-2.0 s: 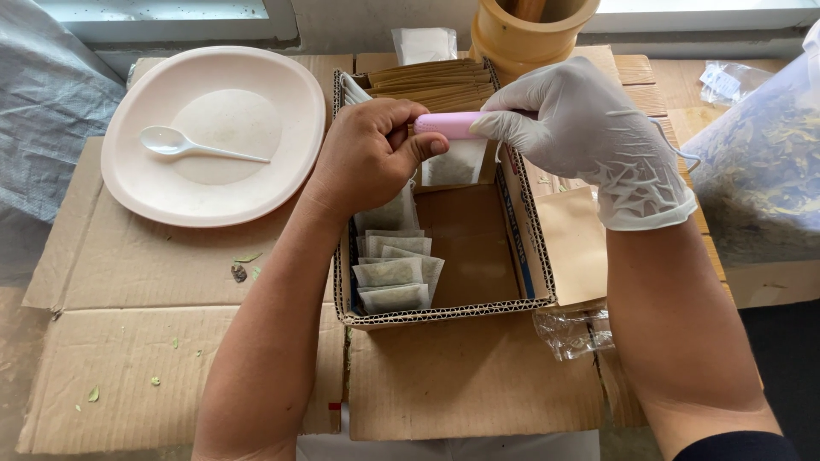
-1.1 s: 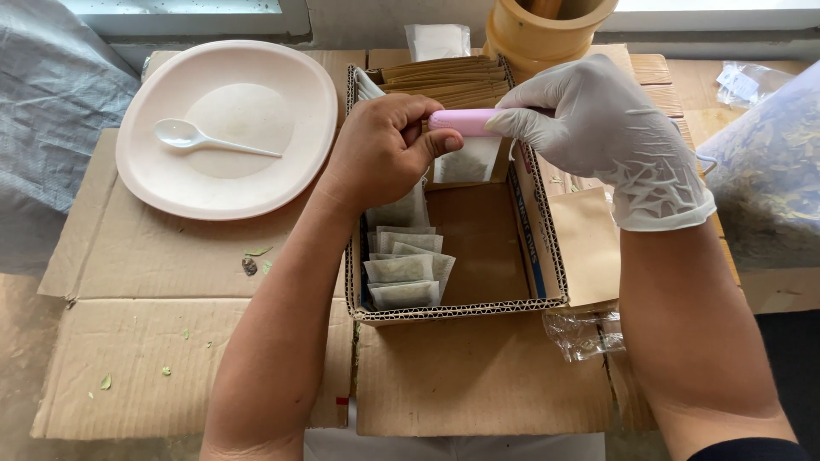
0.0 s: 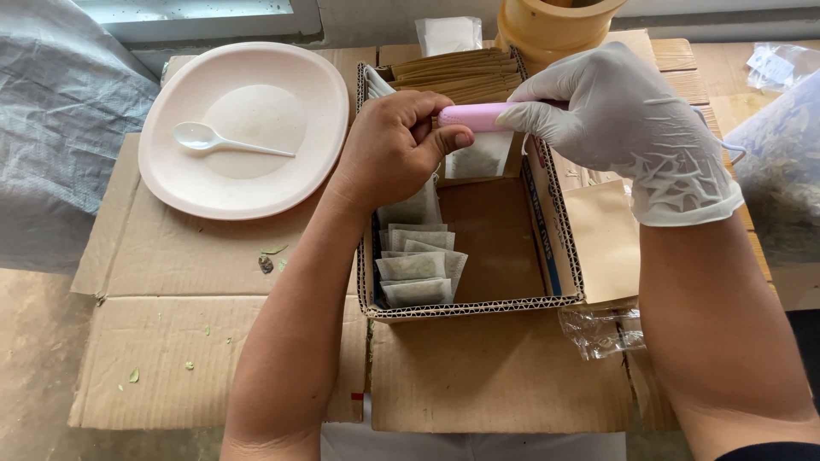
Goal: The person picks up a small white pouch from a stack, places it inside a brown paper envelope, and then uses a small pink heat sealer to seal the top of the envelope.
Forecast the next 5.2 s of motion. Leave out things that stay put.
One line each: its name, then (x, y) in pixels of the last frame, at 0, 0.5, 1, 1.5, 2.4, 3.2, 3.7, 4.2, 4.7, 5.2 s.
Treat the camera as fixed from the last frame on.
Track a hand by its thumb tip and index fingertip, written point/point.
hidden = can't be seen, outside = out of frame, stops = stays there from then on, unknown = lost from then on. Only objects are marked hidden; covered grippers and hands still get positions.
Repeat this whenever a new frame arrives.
pink heat sealer: (501, 117) (500, 116) (501, 117) (501, 117) (492, 102) stops
white tea bag pouch: (477, 152) (477, 152) (476, 153) (476, 153) (467, 138) stops
left hand: (476, 131)/(427, 143) (474, 130)/(433, 144) (476, 131)/(430, 144) (475, 130)/(431, 143) (461, 117)/(428, 131) (464, 121)/(435, 134) stops
right hand: (508, 111)/(510, 123) (506, 110)/(506, 125) (505, 111)/(510, 128) (505, 110)/(507, 127) (491, 94)/(527, 121) (495, 99)/(534, 122) (495, 99)/(513, 119) stops

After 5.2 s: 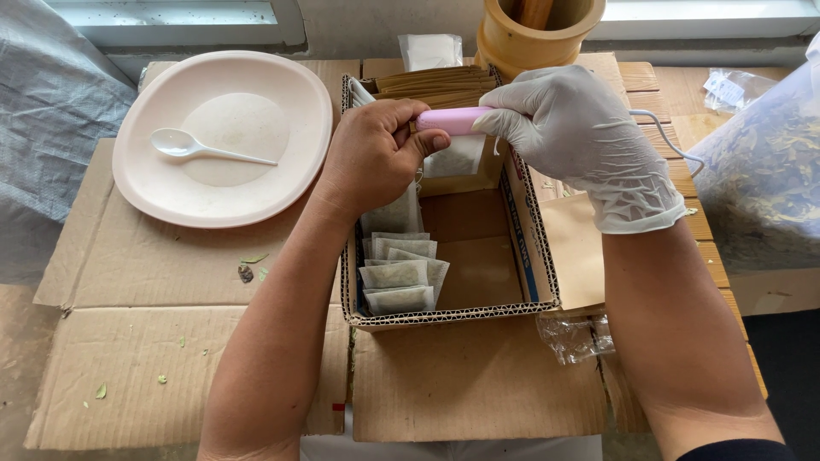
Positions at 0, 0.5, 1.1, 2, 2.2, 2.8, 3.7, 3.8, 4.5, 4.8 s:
pink heat sealer: (478, 120) (477, 121) (478, 122) (479, 122) (480, 122) (490, 102) (477, 127) (475, 128) (495, 118) (501, 105)
white tea bag pouch: (454, 152) (453, 153) (454, 154) (454, 154) (455, 154) (461, 149) (462, 168) (461, 169) (457, 176) (454, 179)
left hand: (449, 133)/(417, 147) (447, 134)/(417, 148) (447, 133)/(411, 150) (448, 135)/(412, 149) (449, 134)/(413, 150) (452, 152)/(439, 75) (451, 165)/(447, 119) (449, 166)/(444, 114) (444, 167)/(440, 129) (450, 175)/(445, 167)
right hand: (478, 115)/(497, 134) (477, 115)/(499, 137) (478, 115)/(500, 136) (479, 117)/(504, 138) (478, 117)/(500, 136) (499, 102)/(518, 132) (497, 149)/(475, 142) (497, 151)/(473, 144) (506, 139)/(492, 129) (511, 124)/(503, 119)

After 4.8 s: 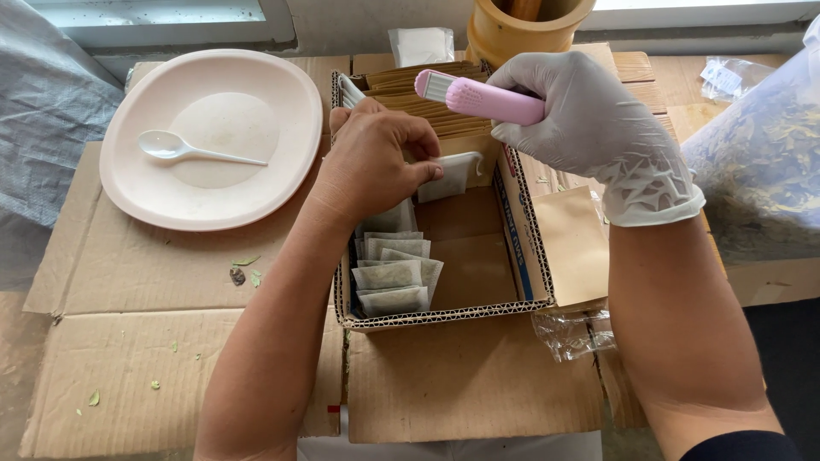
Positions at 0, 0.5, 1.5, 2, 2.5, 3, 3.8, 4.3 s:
pink heat sealer: (489, 99) (487, 101) (494, 106) (502, 104) (510, 120) (519, 146) (576, 123) (589, 141)
left hand: (441, 171)/(435, 164) (435, 149)/(430, 144) (423, 141)/(427, 137) (417, 114)/(412, 103) (411, 147)/(408, 131) (455, 172)/(444, 129) (528, 147)/(518, 111) (546, 155)/(538, 128)
right hand: (500, 119)/(492, 113) (504, 132)/(485, 106) (495, 149)/(492, 113) (507, 148)/(512, 118) (529, 146)/(574, 122) (545, 173)/(532, 140) (576, 145)/(582, 128) (586, 159)/(578, 123)

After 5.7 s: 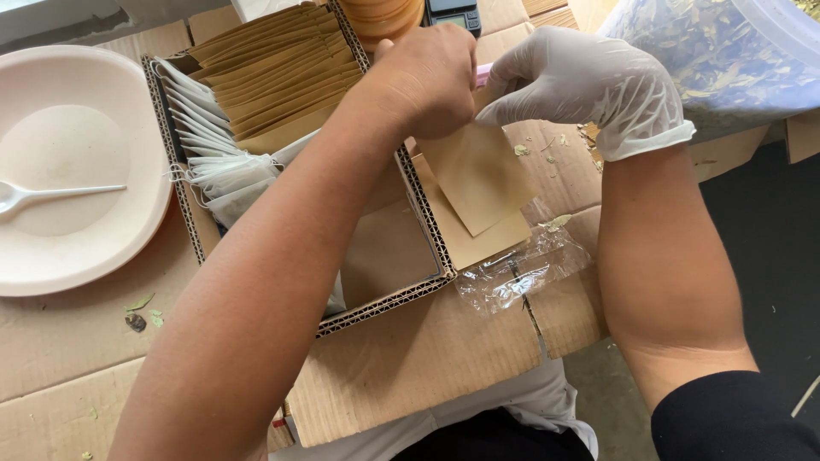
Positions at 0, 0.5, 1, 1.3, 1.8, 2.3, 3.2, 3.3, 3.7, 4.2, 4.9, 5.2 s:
brown paper envelope: (477, 173) (426, 47) (311, 118) (303, 149) (259, 131) (294, 150) (302, 175) (300, 176) (294, 179) (300, 182) (294, 178) (295, 171)
left hand: (466, 99)/(469, 96) (376, 26)/(353, 37) (348, 180)/outside (353, 207)/(288, 78) (302, 133)/(249, 78) (285, 142)/(229, 95) (309, 155)/(253, 121) (309, 152)/(253, 125) (287, 142)/(252, 103) (303, 150)/(249, 119) (283, 140)/(256, 113) (279, 135)/(249, 105)
right hand: (482, 120)/(505, 119) (498, 35)/outside (371, 55)/(381, 63) (320, 85)/(256, 32) (299, 82)/(233, 26) (320, 91)/(264, 49) (304, 118)/(265, 96) (306, 111)/(266, 96) (296, 129)/(269, 101) (307, 121)/(268, 98) (324, 123)/(287, 96) (330, 116)/(285, 90)

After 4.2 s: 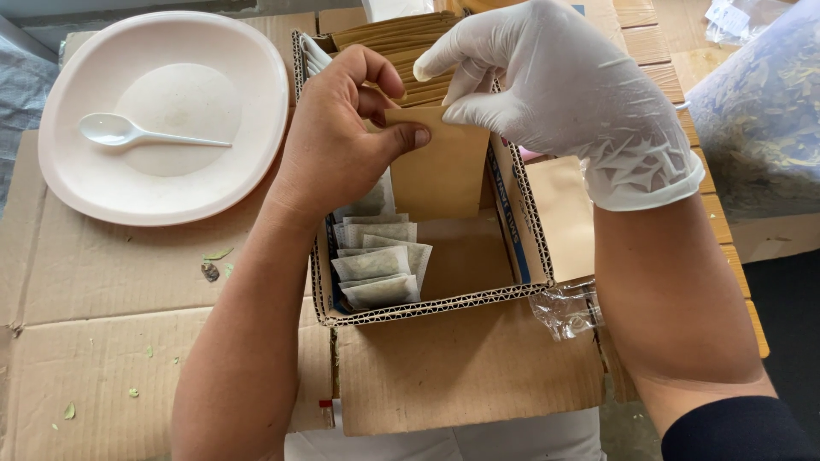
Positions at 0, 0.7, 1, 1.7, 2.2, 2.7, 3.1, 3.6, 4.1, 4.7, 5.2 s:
brown paper envelope: (438, 161) (435, 156) (437, 150) (440, 152) (443, 156) (442, 157) (442, 160) (443, 157) (444, 160) (449, 156) (455, 160)
left hand: (431, 137)/(394, 98) (422, 122)/(407, 93) (417, 118)/(401, 85) (426, 117)/(416, 91) (421, 106)/(421, 102) (418, 111)/(419, 100) (419, 112)/(418, 108) (418, 116)/(419, 107) (421, 116)/(416, 112) (425, 120)/(414, 121) (430, 118)/(418, 122)
right hand: (455, 108)/(425, 81) (466, 114)/(433, 84) (476, 108)/(435, 79) (473, 107)/(434, 80) (459, 111)/(436, 88) (446, 114)/(443, 92) (446, 115)/(444, 91) (447, 116)/(440, 91) (448, 116)/(435, 94) (446, 109)/(428, 90) (446, 114)/(442, 98)

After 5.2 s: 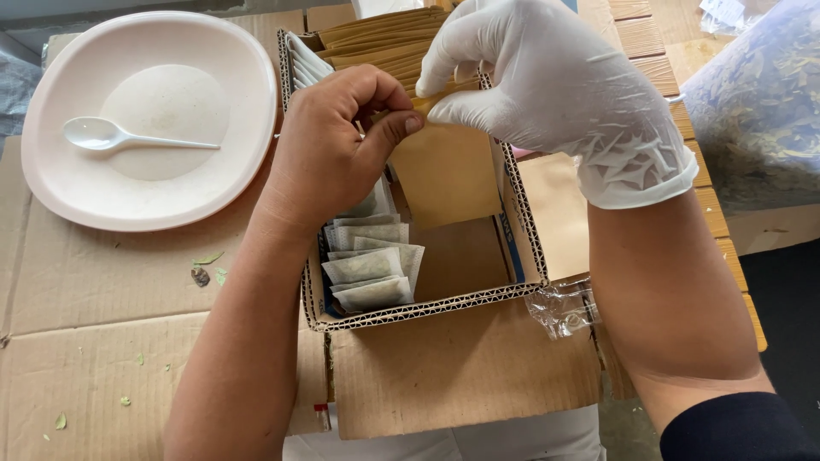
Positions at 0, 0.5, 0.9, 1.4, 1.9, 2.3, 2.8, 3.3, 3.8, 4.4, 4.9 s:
brown paper envelope: (445, 159) (438, 154) (447, 128) (450, 130) (447, 129) (433, 135) (429, 155) (423, 164) (430, 110) (433, 100) (427, 100)
left hand: (417, 117)/(405, 121) (435, 124)/(405, 116) (440, 124)/(414, 118) (441, 124)/(420, 96) (442, 123)/(426, 95) (417, 108)/(402, 103) (412, 105)/(405, 109) (416, 105)/(407, 108) (429, 160)/(401, 67) (419, 174)/(397, 80) (426, 181)/(387, 79)
right hand: (433, 112)/(429, 95) (429, 137)/(408, 114) (420, 165)/(399, 137) (404, 172)/(386, 153) (390, 167)/(376, 154) (466, 62)/(466, 69) (463, 98)/(439, 98) (427, 140)/(421, 120) (457, 77)/(451, 96) (454, 53)/(448, 81) (435, 52)/(453, 90)

